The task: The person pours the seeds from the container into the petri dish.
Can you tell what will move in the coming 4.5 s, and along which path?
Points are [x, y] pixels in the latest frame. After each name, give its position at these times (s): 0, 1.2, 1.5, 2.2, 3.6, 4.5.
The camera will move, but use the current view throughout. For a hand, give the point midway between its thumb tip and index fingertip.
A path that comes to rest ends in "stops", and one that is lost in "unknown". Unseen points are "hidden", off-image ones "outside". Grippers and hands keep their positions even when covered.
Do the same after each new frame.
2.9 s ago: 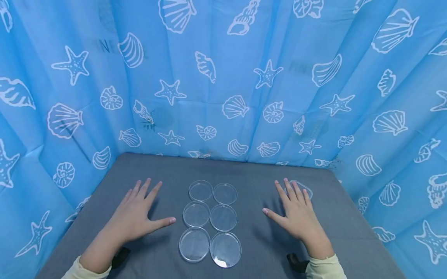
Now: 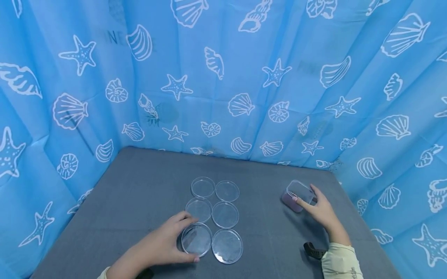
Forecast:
clear square plastic seed container: [297, 195] [294, 196] [287, 194] [246, 203] [214, 218] [211, 214]
right hand: [309, 192] [304, 193] [295, 190] [253, 200] [217, 222] [215, 222]

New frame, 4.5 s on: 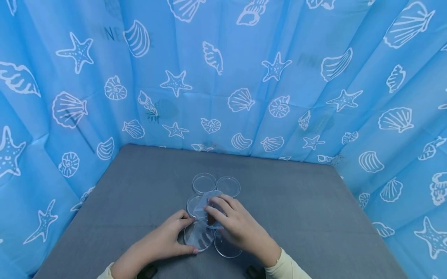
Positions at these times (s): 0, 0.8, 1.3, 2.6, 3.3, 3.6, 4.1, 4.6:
clear square plastic seed container: [212, 210] [211, 209] [214, 210] [267, 190] stops
right hand: [215, 218] [215, 217] [217, 214] [277, 187] [272, 189] [252, 208] [239, 239] [238, 242]

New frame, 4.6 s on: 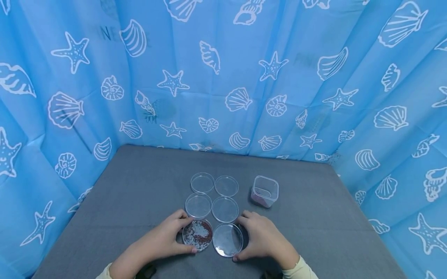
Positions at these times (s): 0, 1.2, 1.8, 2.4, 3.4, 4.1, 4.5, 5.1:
clear round petri dish lid: [228, 240] [231, 231] [234, 226] [237, 224] [216, 233] [202, 235] [199, 235] [197, 235]
right hand: [237, 241] [238, 227] [241, 222] [239, 220] [217, 238] [208, 240] [205, 240] [202, 241]

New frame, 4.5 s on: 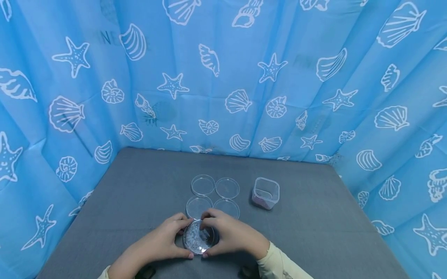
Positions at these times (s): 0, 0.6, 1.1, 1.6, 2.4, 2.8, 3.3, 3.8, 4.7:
left hand: [200, 235] [201, 237] [201, 237] [202, 237] [199, 211] [199, 207] stops
right hand: [205, 243] [203, 244] [207, 240] [233, 221] [272, 197] [277, 195] [278, 196] [277, 193] [277, 192]

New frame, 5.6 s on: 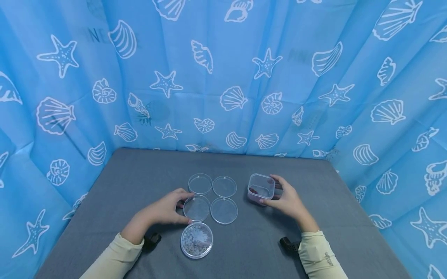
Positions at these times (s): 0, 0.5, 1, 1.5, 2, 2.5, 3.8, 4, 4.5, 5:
clear square plastic seed container: [261, 189] [248, 184] [229, 187] [215, 193] [212, 194] [209, 193] [206, 193] [206, 193] [209, 193] [214, 193]
right hand: [270, 188] [256, 184] [235, 187] [220, 193] [215, 196] [210, 196] [210, 196] [210, 197] [211, 194] [219, 193]

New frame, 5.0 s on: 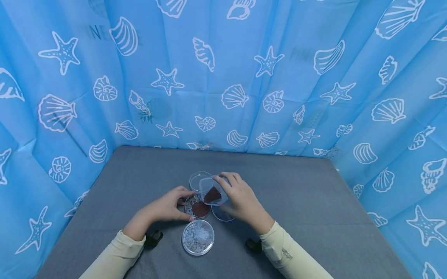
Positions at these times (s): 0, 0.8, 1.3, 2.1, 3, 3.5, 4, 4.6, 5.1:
clear square plastic seed container: [215, 191] [248, 181] [259, 187] stops
right hand: [220, 191] [256, 181] [269, 186] [258, 186] [234, 211] [233, 212] [234, 210] [235, 203] [233, 201]

